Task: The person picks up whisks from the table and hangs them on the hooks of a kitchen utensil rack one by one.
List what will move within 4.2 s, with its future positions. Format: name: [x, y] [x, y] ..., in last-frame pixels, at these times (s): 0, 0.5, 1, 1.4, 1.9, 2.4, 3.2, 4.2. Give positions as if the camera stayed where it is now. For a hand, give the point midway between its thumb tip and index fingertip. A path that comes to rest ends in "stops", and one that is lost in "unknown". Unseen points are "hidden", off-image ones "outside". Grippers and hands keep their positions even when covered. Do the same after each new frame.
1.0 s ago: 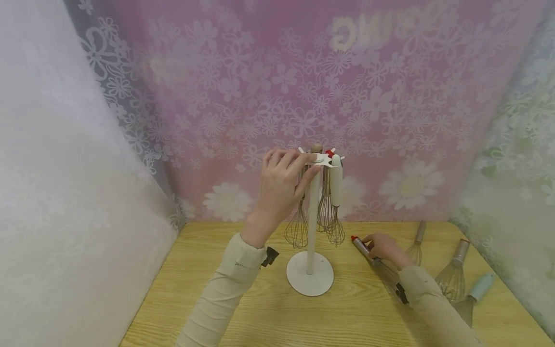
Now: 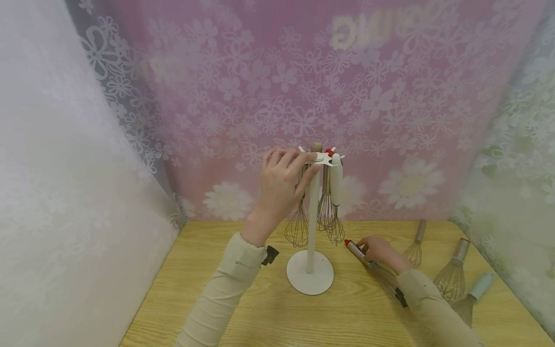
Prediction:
steel whisk with red cap: [372, 264] [371, 264] [370, 265] [366, 258] [364, 250] [362, 244] [363, 234] [365, 218]
right hand: [366, 252] [364, 253] [360, 253] [360, 244] [359, 233] [361, 222] [364, 210] [369, 196]

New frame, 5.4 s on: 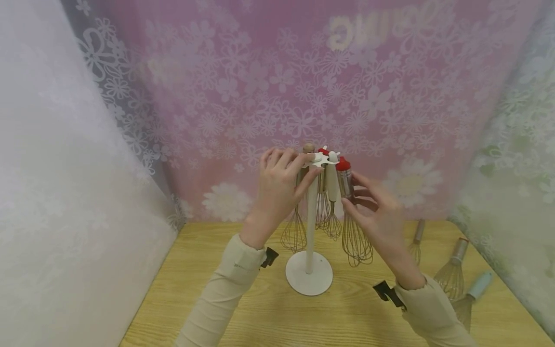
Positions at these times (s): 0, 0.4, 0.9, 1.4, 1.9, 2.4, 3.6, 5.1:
steel whisk with red cap: [349, 209] [344, 209] [339, 208] [332, 207] stops
right hand: [352, 187] [346, 188] [340, 188] [336, 187] [336, 187] [335, 188] [337, 188] [386, 188]

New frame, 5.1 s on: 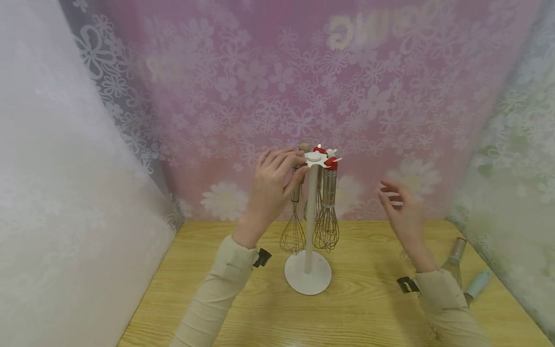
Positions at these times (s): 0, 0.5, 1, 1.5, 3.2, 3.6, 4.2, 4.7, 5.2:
small all-steel whisk: [408, 254] [408, 254] [408, 254] [408, 254] [406, 240] [401, 242] [395, 247] [393, 249] [391, 250]
right hand: [386, 187] [398, 197] [408, 206] [414, 214] [413, 238] [410, 239] [404, 242] [401, 244] [401, 240]

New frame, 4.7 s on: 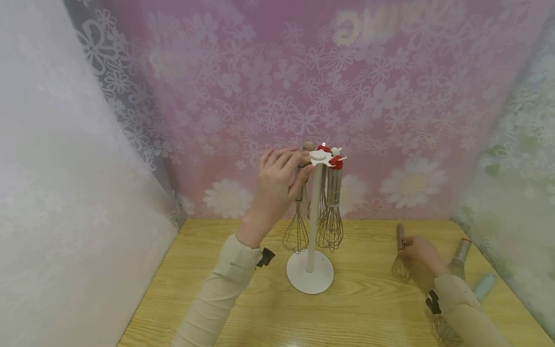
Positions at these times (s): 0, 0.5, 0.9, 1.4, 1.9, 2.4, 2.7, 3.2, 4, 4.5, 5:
small all-steel whisk: [401, 252] [399, 252] [399, 252] [397, 253] [394, 256] [391, 258] [390, 260] [386, 262] [381, 267] [378, 270] [376, 273]
right hand: [405, 245] [406, 240] [405, 238] [402, 239] [398, 241] [394, 243] [392, 244] [388, 246] [382, 251] [377, 255] [374, 257]

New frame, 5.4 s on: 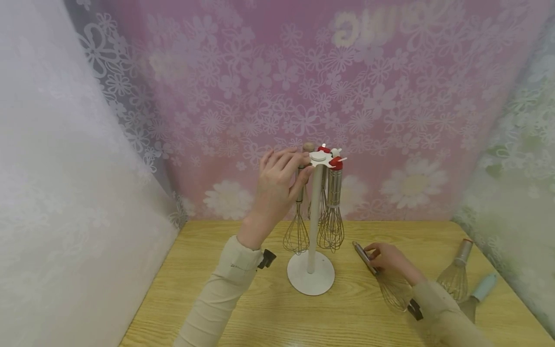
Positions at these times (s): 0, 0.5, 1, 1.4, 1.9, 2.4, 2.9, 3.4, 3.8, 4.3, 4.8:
small all-steel whisk: [376, 274] [375, 273] [374, 264] [372, 258] [371, 252] [367, 247] [368, 244] [368, 243] [368, 243] [367, 234] [368, 228]
right hand: [372, 256] [371, 256] [371, 248] [370, 241] [370, 235] [368, 233] [371, 231] [373, 230] [373, 228] [372, 221] [373, 215]

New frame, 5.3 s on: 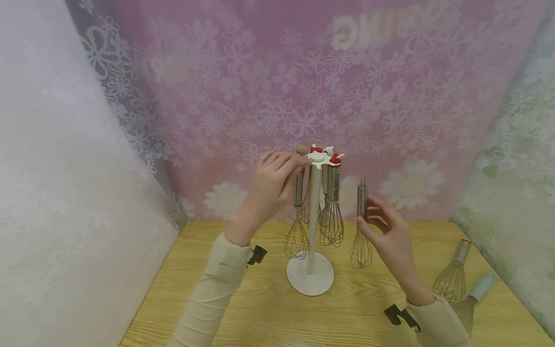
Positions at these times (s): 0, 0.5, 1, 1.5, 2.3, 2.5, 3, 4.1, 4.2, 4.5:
small all-steel whisk: [362, 223] [354, 214] [347, 209] [340, 207] [335, 208] [334, 208] stops
right hand: [366, 209] [358, 200] [350, 194] [344, 193] [339, 194] [339, 195] [338, 196] [344, 193] [345, 193] [350, 193]

